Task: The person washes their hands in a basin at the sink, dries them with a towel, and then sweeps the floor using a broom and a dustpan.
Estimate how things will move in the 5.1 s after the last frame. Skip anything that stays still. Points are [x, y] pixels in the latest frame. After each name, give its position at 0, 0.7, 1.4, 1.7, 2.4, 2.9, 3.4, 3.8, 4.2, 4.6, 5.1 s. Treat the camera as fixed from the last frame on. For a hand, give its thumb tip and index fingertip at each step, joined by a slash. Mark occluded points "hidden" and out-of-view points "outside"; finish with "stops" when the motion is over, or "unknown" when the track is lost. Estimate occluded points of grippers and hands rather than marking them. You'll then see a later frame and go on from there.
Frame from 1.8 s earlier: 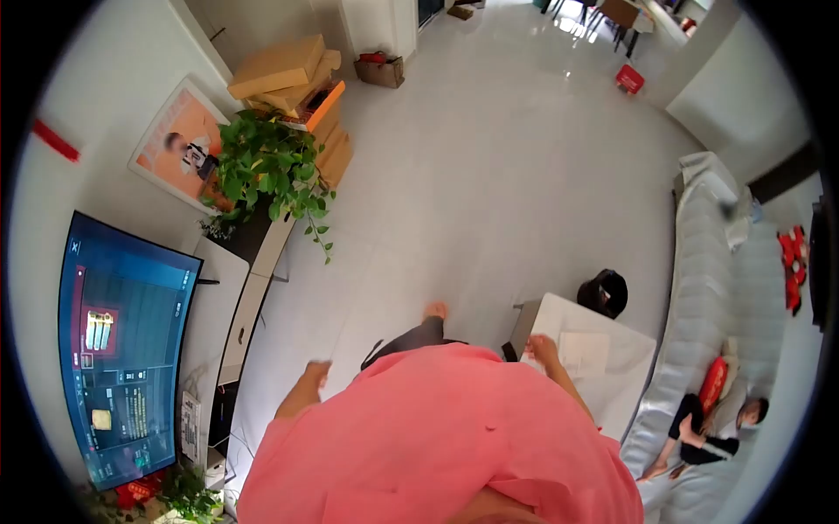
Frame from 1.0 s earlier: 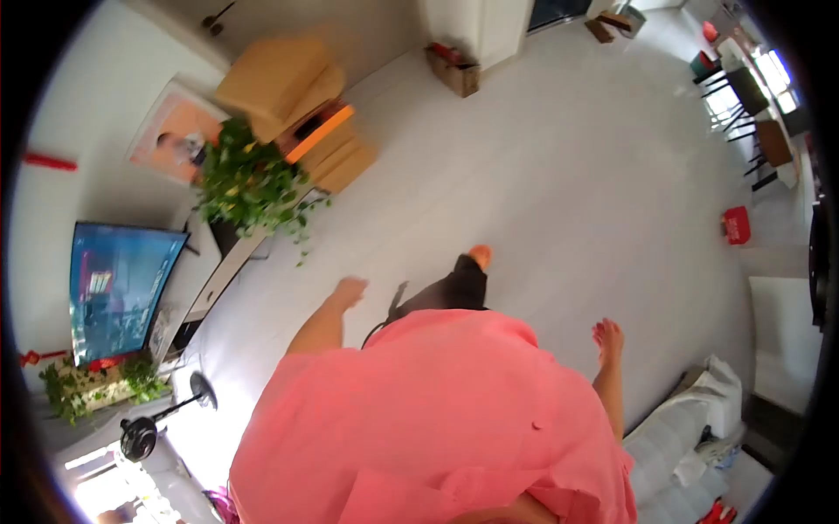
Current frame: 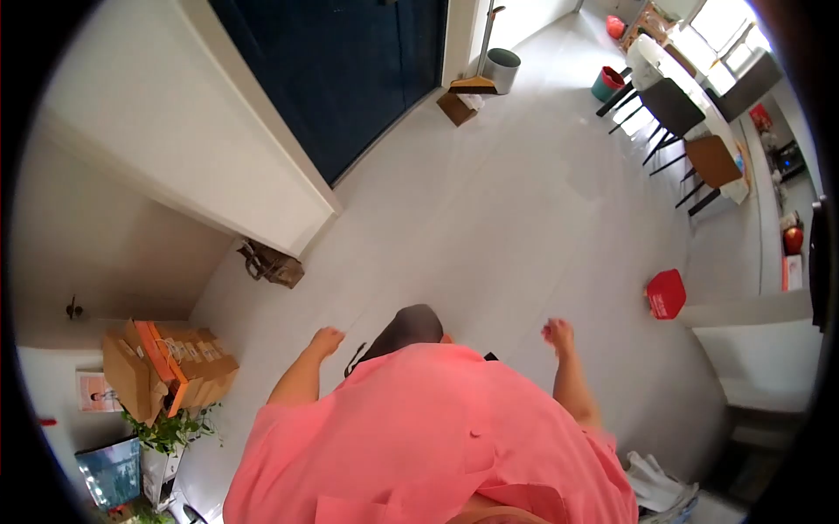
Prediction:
broom with metal pole and orange grip: [482, 55] [482, 55] [487, 33] [494, 39] [504, 134] [477, 309] [329, 464] [245, 398] [221, 385] [212, 395] [226, 459]
long-handled brown and white dustpan: [460, 106] [460, 106] [460, 107] [466, 105] [428, 266] [418, 372] [387, 429] [349, 435] [303, 457] [283, 465] [277, 466]
left hand: [342, 337]/[341, 339] [427, 90]/[423, 94] [483, 77]/[481, 80] [496, 74]/[493, 75] [515, 135]/[518, 133] [489, 289]/[486, 295] [375, 432]/[380, 428] [334, 510]/[345, 511] outside outside outside
right hand: [549, 321]/[544, 325] [552, 126]/[553, 129] [496, 19]/[494, 14] [496, 27]/[497, 26] [530, 133]/[525, 140] [472, 296]/[499, 300] [353, 459]/[358, 455] [257, 386]/[260, 387] [235, 387]/[238, 387] [215, 398]/[218, 395] [232, 470]/[234, 461]

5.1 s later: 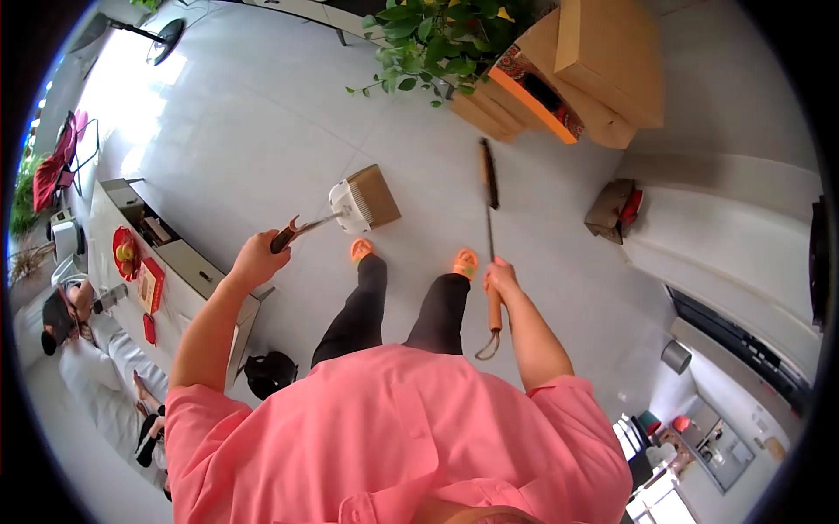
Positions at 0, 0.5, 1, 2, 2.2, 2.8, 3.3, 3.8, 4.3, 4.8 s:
broom with metal pole and orange grip: [490, 241] [388, 266] [350, 253] [388, 126] [374, 120] [400, 124] [389, 120] [389, 165] [416, 193] [456, 211]
long-handled brown and white dustpan: [362, 202] [304, 206] [261, 220] [222, 184] [226, 180] [229, 170] [242, 168] [235, 186] [243, 201] [276, 212]
left hand: [286, 251]/[278, 250] [271, 255]/[267, 252] [253, 265]/[250, 264] [208, 258]/[208, 265] [211, 259]/[211, 265] [213, 259]/[212, 263] [211, 257]/[211, 260] [209, 260]/[211, 264] [212, 270]/[212, 272] [229, 273]/[227, 275]
right hand: [487, 267]/[487, 255] [424, 310]/[416, 293] [414, 321]/[413, 293] [392, 145]/[407, 139] [379, 138]/[391, 131] [410, 164]/[416, 145] [390, 141]/[398, 133] [415, 194]/[420, 188] [448, 230]/[447, 230] [458, 237]/[458, 236]

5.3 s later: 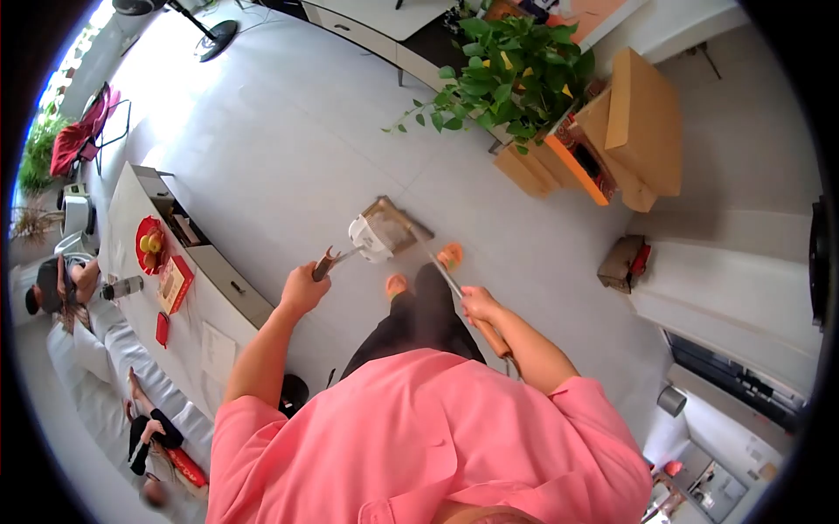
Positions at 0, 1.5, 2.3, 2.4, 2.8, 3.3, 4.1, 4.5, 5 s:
broom with metal pole and orange grip: [439, 267] [414, 182] [344, 64] [335, 57] [289, 35] [249, 22] [175, 68] [207, 34] [190, 39]
long-handled brown and white dustpan: [378, 233] [328, 205] [207, 127] [198, 122] [171, 90] [148, 73] [146, 68] [141, 71] [126, 88]
left hand: [325, 279]/[320, 278] [289, 311]/[287, 300] [180, 197]/[182, 192] [170, 187]/[172, 183] [142, 139]/[144, 142] [132, 98]/[135, 101] [127, 92]/[129, 96] [114, 110]/[117, 112] [103, 125]/[105, 126]
right hand: [463, 300]/[459, 293] [465, 203]/[456, 204] [344, 69]/[341, 73] [331, 67]/[327, 69] [276, 39]/[273, 37] [248, 17]/[247, 22] [177, 65]/[187, 65] [204, 41]/[214, 39] [186, 48]/[187, 48]

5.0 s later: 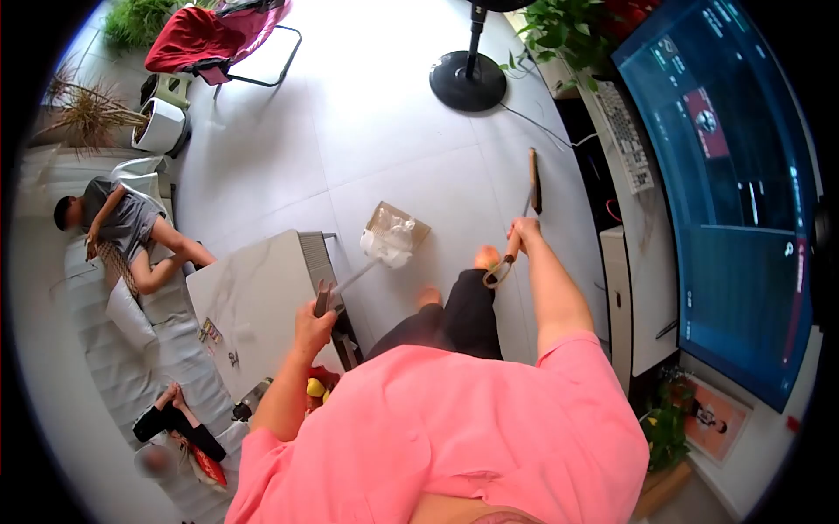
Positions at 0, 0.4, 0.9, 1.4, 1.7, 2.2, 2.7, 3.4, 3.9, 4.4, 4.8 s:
broom with metal pole and orange grip: [526, 210] [467, 173] [409, 111] [385, 130] [456, 167] [516, 190] [427, 256] [398, 282] [353, 183] [363, 208] [401, 254]
long-handled brown and white dustpan: [393, 236] [382, 199] [375, 210] [368, 216] [363, 234] [351, 261] [342, 277] [330, 296] [326, 292] [338, 306] [354, 327]
left hand: [332, 312]/[333, 310] [326, 292]/[326, 283] [347, 325]/[343, 315] [359, 336]/[356, 331] [351, 350]/[349, 354] [328, 364]/[327, 365] [313, 362]/[312, 354] [314, 364]/[313, 358] [349, 396]/[349, 396] [382, 400]/[387, 402] [405, 416]/[408, 416]
right hand: [512, 222]/[513, 223] [484, 205]/[481, 196] [443, 134]/[438, 127] [428, 134]/[421, 135] [517, 171]/[495, 164] [529, 219]/[529, 206] [462, 282]/[455, 264] [437, 294]/[429, 280] [382, 195]/[379, 187] [399, 210]/[394, 205] [440, 233]/[425, 235]

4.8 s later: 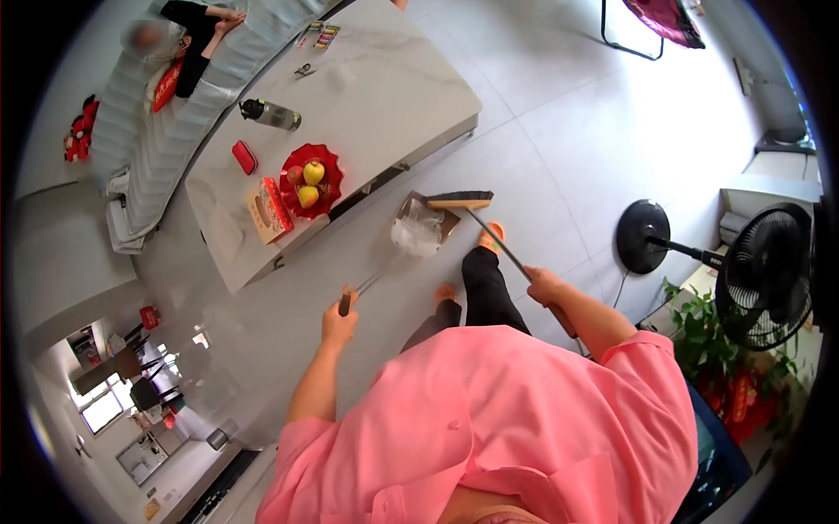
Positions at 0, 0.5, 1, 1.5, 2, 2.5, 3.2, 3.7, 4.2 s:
broom with metal pole and orange grip: [505, 249] [520, 291] [434, 333] [425, 353] [512, 362] [656, 289] [719, 218] [732, 212] [743, 211]
long-handled brown and white dustpan: [422, 227] [383, 297] [369, 319] [365, 327] [487, 269] [625, 170] [713, 109] [754, 130] [767, 146]
left hand: [353, 313]/[352, 314] [323, 350]/[321, 349] [321, 352]/[322, 345] [342, 375]/[340, 370] [423, 324]/[419, 323] [551, 186]/[551, 176] [674, 70]/[673, 68] [734, 80]/[732, 81] [759, 99]/[757, 99]
right hand: [535, 287]/[527, 267] [520, 322]/[523, 307] [457, 358]/[454, 348] [463, 396]/[461, 375] [520, 411]/[521, 382] [648, 357]/[650, 326] [710, 236]/[708, 236] [726, 205]/[723, 208] [739, 201]/[737, 200]

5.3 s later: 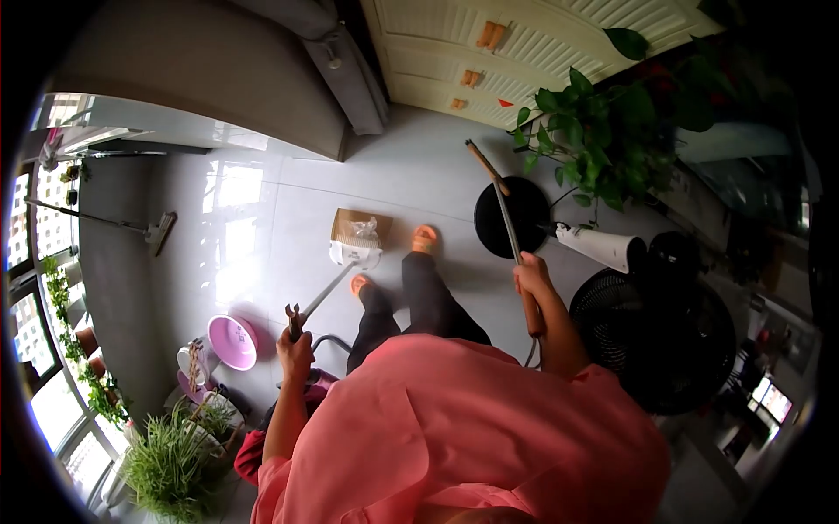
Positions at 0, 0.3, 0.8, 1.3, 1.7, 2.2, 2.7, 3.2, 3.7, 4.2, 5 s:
broom with metal pole and orange grip: [509, 229] [506, 215] [440, 209] [428, 192] [427, 185] [425, 185] [381, 178] [433, 183] [422, 239] [400, 237] [413, 298]
long-handled brown and white dustpan: [358, 240] [352, 241] [331, 238] [325, 235] [326, 236] [319, 242] [315, 249] [309, 255] [313, 252] [319, 256] [358, 254]
left hand: [305, 336]/[305, 323] [299, 333]/[300, 333] [293, 330]/[292, 333] [293, 335]/[293, 336] [296, 339]/[296, 340] [297, 342]/[296, 345] [299, 348]/[299, 351] [300, 350]/[300, 351] [297, 341]/[295, 340] [299, 342]/[298, 341] [285, 349]/[288, 335]
right hand: [517, 268]/[513, 261] [506, 242]/[503, 239] [451, 246]/[448, 234] [434, 228]/[434, 217] [425, 221]/[426, 212] [456, 221]/[448, 204] [433, 202]/[421, 188] [496, 203]/[477, 188] [446, 268]/[443, 251] [432, 276]/[426, 254] [439, 348]/[433, 316]

